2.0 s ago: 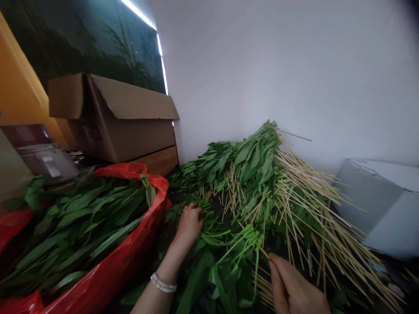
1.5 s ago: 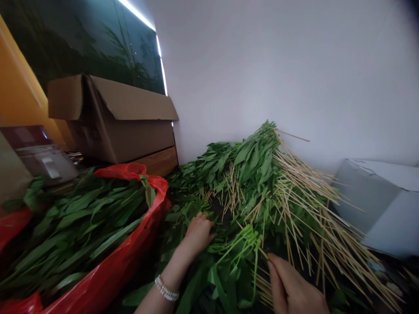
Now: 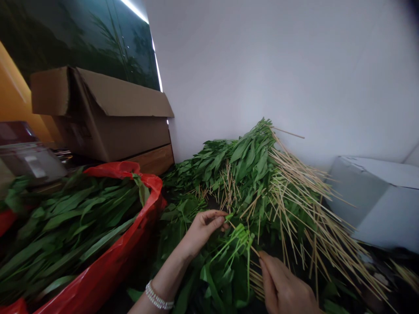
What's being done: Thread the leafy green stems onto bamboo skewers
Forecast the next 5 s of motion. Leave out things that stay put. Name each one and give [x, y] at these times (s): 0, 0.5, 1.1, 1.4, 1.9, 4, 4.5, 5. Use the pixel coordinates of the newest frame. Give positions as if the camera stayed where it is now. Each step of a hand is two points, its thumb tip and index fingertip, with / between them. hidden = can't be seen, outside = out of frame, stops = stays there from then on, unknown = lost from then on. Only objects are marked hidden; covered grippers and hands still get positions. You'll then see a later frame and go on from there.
bamboo skewer with greens: [244, 238] [244, 238] [244, 239] [243, 240] [242, 240] [195, 128] [215, 145] [213, 151]
leafy green stem: [211, 235] [211, 237] [212, 238] [212, 240] [213, 239] [144, 149] hidden hidden
left hand: [226, 219]/[229, 215] [230, 223]/[233, 221] [231, 223]/[232, 233] [232, 226]/[232, 237] [227, 223]/[228, 219] unknown
right hand: [265, 270]/[255, 255] [264, 269]/[255, 256] [266, 269]/[255, 258] [266, 268]/[255, 259] [262, 270]/[254, 258] [234, 158]/[223, 149] [210, 140]/[214, 139] [210, 169]/[212, 164]

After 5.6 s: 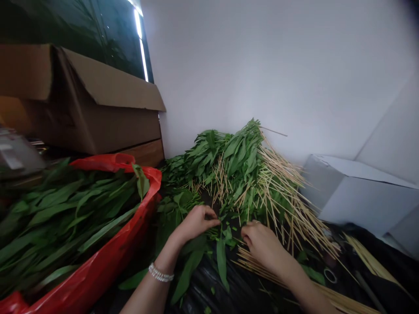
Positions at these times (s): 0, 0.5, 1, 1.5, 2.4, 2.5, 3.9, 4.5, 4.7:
bamboo skewer: hidden [244, 231] [242, 221] [239, 220] [241, 220] [240, 220] [241, 225] [241, 226] [237, 226]
leafy green stem: [195, 247] [197, 242] [205, 230] [218, 239] [220, 240] [219, 240] [220, 248] [220, 248] [221, 253]
left hand: [221, 222]/[219, 223] [216, 228]/[216, 226] [221, 205]/[223, 203] [225, 208]/[226, 205] [228, 208]/[230, 207] [227, 207]/[231, 206] [230, 214]/[228, 211] [232, 218]/[229, 219] [237, 224]/[235, 223]
right hand: [251, 236]/[246, 244] [250, 233]/[244, 236] [249, 230]/[240, 219] [249, 232]/[238, 218] [250, 231]/[240, 217] [250, 231]/[240, 217] [247, 231]/[237, 222] [245, 232]/[237, 227] [244, 232]/[236, 228]

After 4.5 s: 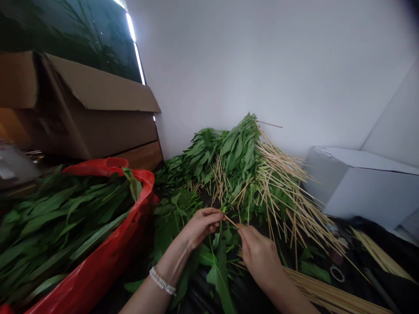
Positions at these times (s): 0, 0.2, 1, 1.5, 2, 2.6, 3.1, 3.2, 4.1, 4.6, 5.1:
leafy green stem: hidden hidden hidden hidden hidden hidden hidden hidden [200, 226] [196, 220] [196, 218]
left hand: [228, 219]/[226, 219] [233, 224]/[233, 223] [191, 214]/[191, 214] [206, 216]/[203, 216] [199, 216]/[202, 216] [212, 209]/[214, 202] [212, 212]/[217, 211] [209, 211]/[215, 208] [206, 221]/[212, 217] [202, 200]/[204, 195] [204, 203]/[202, 199]

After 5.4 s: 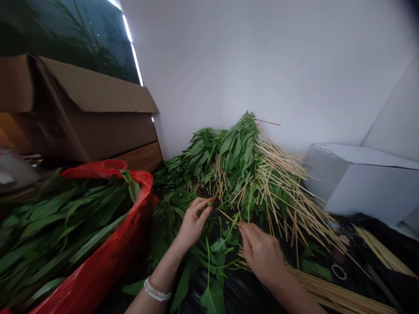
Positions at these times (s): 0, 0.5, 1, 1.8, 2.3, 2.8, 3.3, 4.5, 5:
leafy green stem: [219, 248] [219, 249] [219, 248] [219, 250] [220, 252] [222, 261] [219, 262] [217, 260] [216, 261]
leafy green stem: [200, 221] [201, 229] [202, 227] [203, 230] [204, 234] [209, 238] [205, 254] [204, 247] [202, 248]
leafy green stem: hidden hidden hidden hidden hidden hidden [205, 226] [201, 233] [203, 234]
left hand: [212, 207]/[217, 200] [219, 215]/[218, 209] [219, 212]/[217, 208] [217, 213]/[216, 210] [223, 222]/[221, 219] [207, 205]/[208, 210] [210, 229]/[210, 227] [219, 215]/[219, 214] [220, 218]/[218, 217]
right hand: [244, 230]/[237, 227] [243, 232]/[235, 227] [244, 231]/[236, 227] [244, 233]/[234, 227] [243, 237]/[232, 230] [249, 232]/[242, 234] [244, 234]/[241, 240] [243, 234]/[236, 232] [243, 237]/[233, 233]

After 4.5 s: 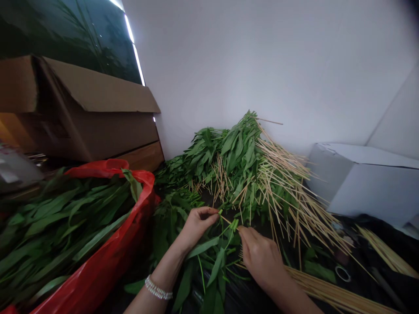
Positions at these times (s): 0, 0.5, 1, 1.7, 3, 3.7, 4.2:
leafy green stem: [206, 247] [204, 247] [205, 246] [205, 256] [205, 255] [205, 254] [205, 250]
leafy green stem: hidden hidden hidden hidden [193, 219] [191, 216] [201, 228]
left hand: [221, 215]/[220, 214] [222, 217]/[220, 216] [215, 209]/[218, 211] [188, 205]/[191, 202] [196, 222]/[198, 220] [201, 200]/[200, 198] [214, 209]/[215, 209]
right hand: [245, 234]/[237, 231] [244, 237]/[235, 233] [245, 236]/[238, 236] [243, 237]/[243, 246] [243, 236]/[241, 244] [243, 236]/[241, 243] [244, 234]/[237, 233]

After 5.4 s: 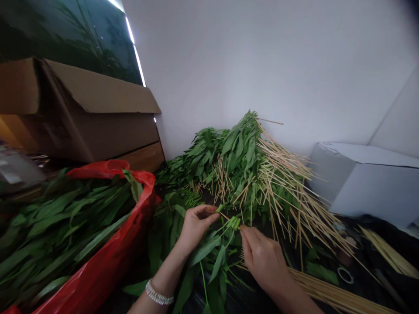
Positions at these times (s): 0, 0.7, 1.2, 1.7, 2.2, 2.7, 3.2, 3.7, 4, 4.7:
leafy green stem: [204, 231] [204, 232] [207, 239] hidden hidden hidden hidden hidden hidden hidden
leafy green stem: hidden hidden hidden hidden [191, 214] [194, 215] [197, 221] [204, 230] stops
left hand: [221, 215]/[219, 212] [220, 214]/[219, 214] [224, 220]/[224, 222] [198, 208]/[200, 204] [190, 215]/[197, 214] [198, 213]/[198, 214] [208, 204]/[208, 201] [221, 212]/[221, 214] stops
right hand: [244, 233]/[239, 230] [244, 235]/[237, 231] [243, 237]/[235, 237] [241, 238]/[236, 240] [242, 237]/[237, 240] [242, 237]/[237, 240] [242, 237]/[236, 237] [245, 234]/[238, 231] stops

